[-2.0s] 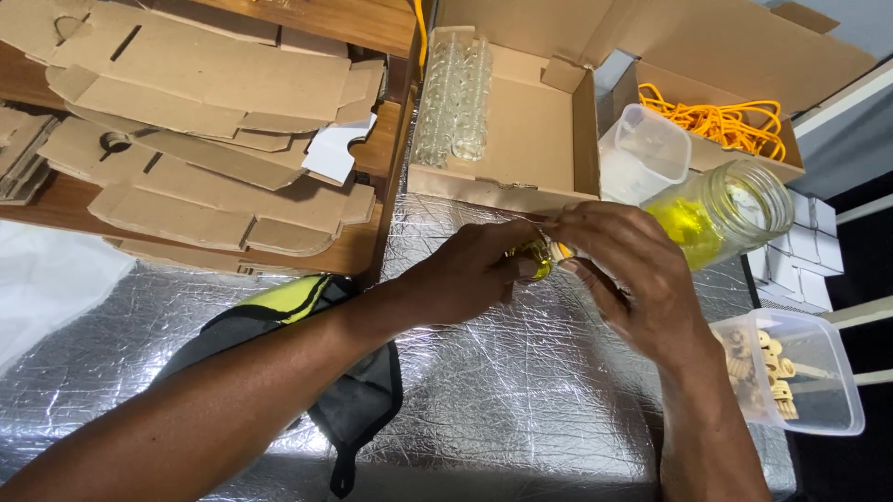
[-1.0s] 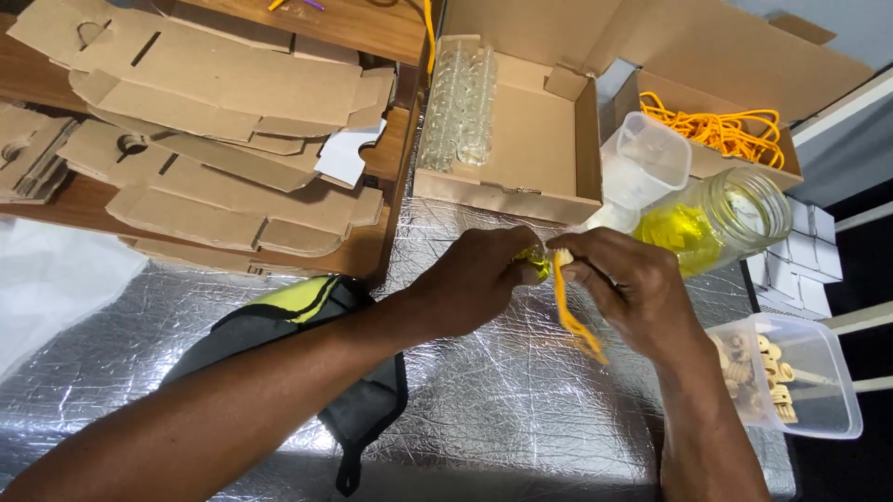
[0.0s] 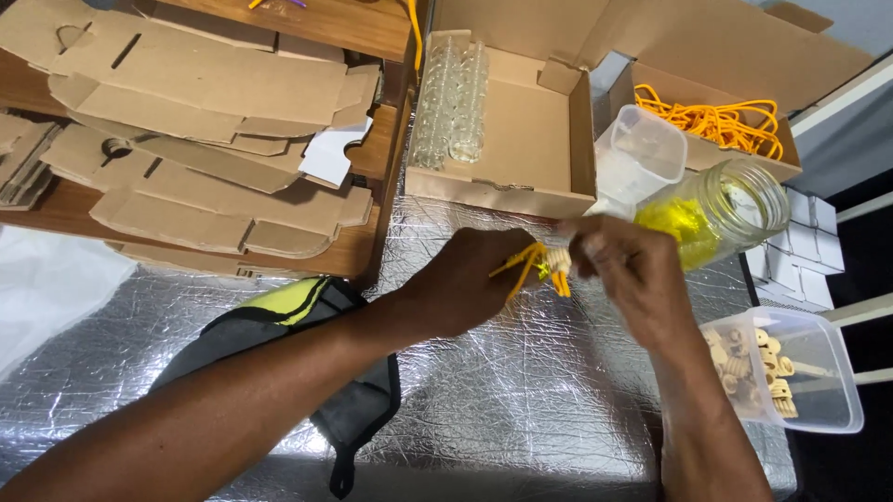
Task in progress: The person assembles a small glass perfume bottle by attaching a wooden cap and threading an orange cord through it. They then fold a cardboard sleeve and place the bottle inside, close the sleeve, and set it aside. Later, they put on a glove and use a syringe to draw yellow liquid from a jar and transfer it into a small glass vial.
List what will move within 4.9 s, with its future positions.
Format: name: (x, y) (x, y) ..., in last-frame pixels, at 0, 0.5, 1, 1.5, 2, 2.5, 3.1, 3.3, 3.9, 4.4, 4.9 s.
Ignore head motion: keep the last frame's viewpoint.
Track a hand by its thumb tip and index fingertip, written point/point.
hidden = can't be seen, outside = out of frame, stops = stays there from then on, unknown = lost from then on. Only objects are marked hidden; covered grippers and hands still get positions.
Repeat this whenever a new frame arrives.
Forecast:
small yellow perfume bottle with wooden cap and orange cord: (544, 264) (535, 254) (541, 259) (539, 256) (549, 248) (545, 244) (521, 229) (510, 218) (525, 254) (525, 272) (524, 236)
left hand: (524, 262)/(537, 267) (528, 272)/(549, 229) (537, 268)/(556, 217) (536, 274)/(557, 203) (545, 259)/(560, 199) (547, 265)/(562, 228) (538, 247)/(538, 211) (529, 236)/(520, 201) (541, 283)/(547, 238) (529, 280)/(557, 255) (545, 252)/(562, 212)
right hand: (581, 239)/(559, 247) (558, 251)/(556, 252) (560, 260)/(552, 236) (550, 261)/(550, 232) (561, 255)/(561, 234) (567, 245)/(584, 239) (610, 236)/(618, 240) (627, 232)/(647, 215) (555, 249)/(546, 235) (547, 259)/(562, 274) (564, 239)/(555, 248)

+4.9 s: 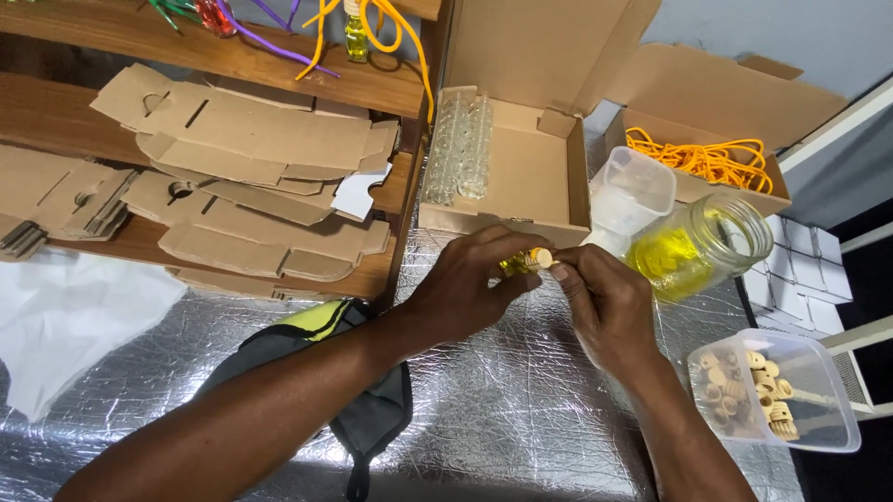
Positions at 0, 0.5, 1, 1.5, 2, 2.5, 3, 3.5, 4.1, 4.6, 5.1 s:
small yellow perfume bottle with wooden cap and orange cord: (522, 262) (520, 269) (529, 298) (532, 296) (507, 251) (511, 255) stops
die-cut brown cardboard sleeve: (254, 130) (254, 130) (254, 130) (254, 130) (254, 130) (254, 130) (254, 130) (254, 130) (202, 120) (215, 126) (227, 138)
left hand: (540, 276)/(553, 240) (544, 277)/(557, 258) (538, 288)/(543, 281) (539, 303)/(556, 280) (512, 257)/(532, 234) (512, 251)/(526, 235) (345, 187)/(355, 155) (356, 177)/(360, 157) (345, 148)/(325, 154) (317, 190)/(325, 172) (343, 176)/(345, 149)
right hand: (557, 265)/(550, 273) (579, 258)/(563, 283) (555, 268)/(543, 289) (578, 250)/(559, 277) (598, 239)/(590, 248) (590, 247)/(591, 231) (587, 251)/(583, 240) (572, 257)/(573, 255) (574, 256)/(574, 252) (571, 260)/(572, 254) (565, 260)/(567, 253)

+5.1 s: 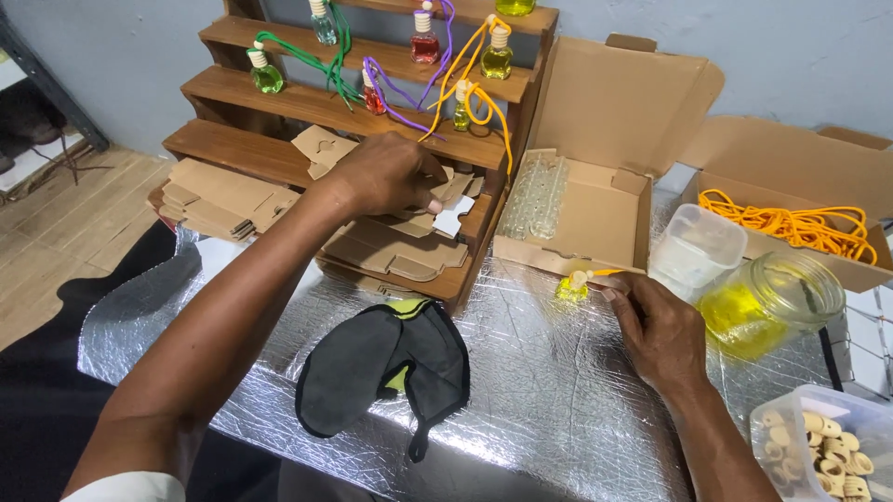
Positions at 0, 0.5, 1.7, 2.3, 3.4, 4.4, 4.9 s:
die-cut brown cardboard sleeve: (366, 174) (368, 175) (309, 152) (544, 264) (594, 348) (578, 423) (587, 434)
left hand: (437, 203)/(441, 184) (449, 203)/(444, 184) (311, 155)/(310, 161) (631, 305)/(629, 282) (538, 384)/(539, 329) (540, 357)/(548, 321) (538, 356)/(544, 319)
right hand: (612, 286)/(615, 283) (609, 287)/(613, 283) (618, 282)/(620, 273) (573, 345)/(607, 287) (641, 339)/(639, 326) (564, 467)/(572, 363) outside/(632, 430)

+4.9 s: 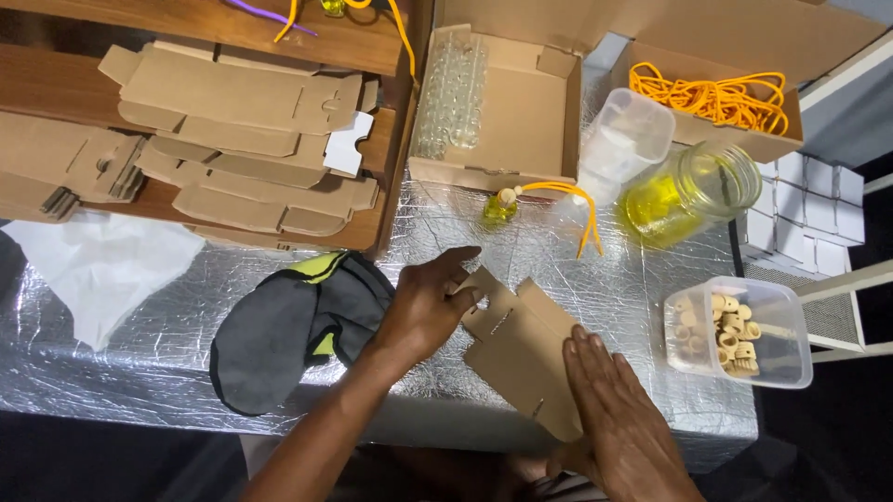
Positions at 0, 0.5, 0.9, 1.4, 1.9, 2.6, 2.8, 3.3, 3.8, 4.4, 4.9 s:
left hand: (475, 292)/(477, 250) (485, 289)/(489, 247) (476, 306)/(468, 278) (494, 299)/(496, 285) (500, 293)/(506, 276) (503, 290)/(502, 263) (508, 291)/(506, 262) (508, 292)/(514, 271) (511, 297)/(525, 280) (514, 297)/(520, 273) (506, 299)/(520, 282)
right hand: (545, 468)/(567, 348) (543, 339)/(563, 292) (556, 315)/(565, 292) (542, 315)/(552, 283) (546, 303)/(547, 281) (541, 286)/(535, 271) (546, 274)/(536, 269) (551, 297)/(544, 297) (563, 311)/(581, 273) (580, 303)/(578, 284) (575, 301)/(576, 288)

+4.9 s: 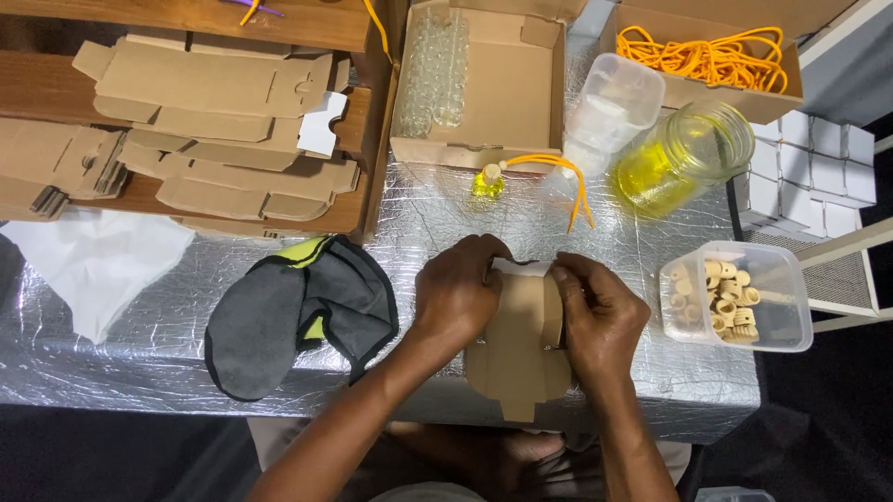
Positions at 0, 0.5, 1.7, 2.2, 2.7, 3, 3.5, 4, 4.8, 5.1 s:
die-cut brown cardboard sleeve: (520, 340) (521, 338) (524, 339) (529, 344) (548, 340) (549, 342) (554, 308) (564, 323) (563, 317) (554, 313)
left hand: (493, 272)/(507, 255) (500, 268)/(515, 249) (484, 265)/(489, 240) (501, 272)/(511, 259) (509, 280)/(510, 270) (512, 285)/(527, 256) (510, 288)/(529, 251) (501, 284)/(526, 257) stops
right hand: (560, 270)/(561, 256) (565, 272)/(562, 253) (546, 267)/(537, 259) (550, 276)/(533, 265) (531, 264)/(527, 255) (538, 276)/(530, 265) (525, 381)/(511, 296) (578, 414)/(578, 345) (577, 378)/(564, 333) (554, 392)/(540, 318)

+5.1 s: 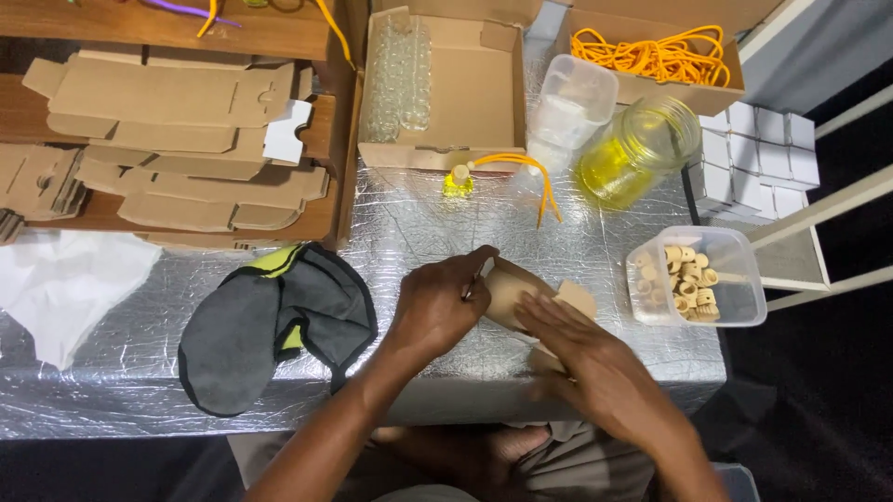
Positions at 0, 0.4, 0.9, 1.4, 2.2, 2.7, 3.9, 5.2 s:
die-cut brown cardboard sleeve: (530, 307) (535, 312) (540, 316) (536, 310) (527, 303) (524, 310) (542, 319) (517, 291)
left hand: (474, 285)/(496, 254) (476, 284)/(496, 257) (474, 285)/(494, 254) (474, 284)/(493, 252) (476, 286)/(493, 252) (479, 292)/(497, 263) (476, 290)/(490, 257) (496, 326)/(488, 253)
right hand: (535, 384)/(517, 312) (553, 375)/(557, 326) (584, 395)/(591, 335) (545, 389)/(542, 317) (514, 332)/(534, 292) (526, 323)/(530, 287) (545, 401)/(580, 321) (472, 186)/(462, 172)

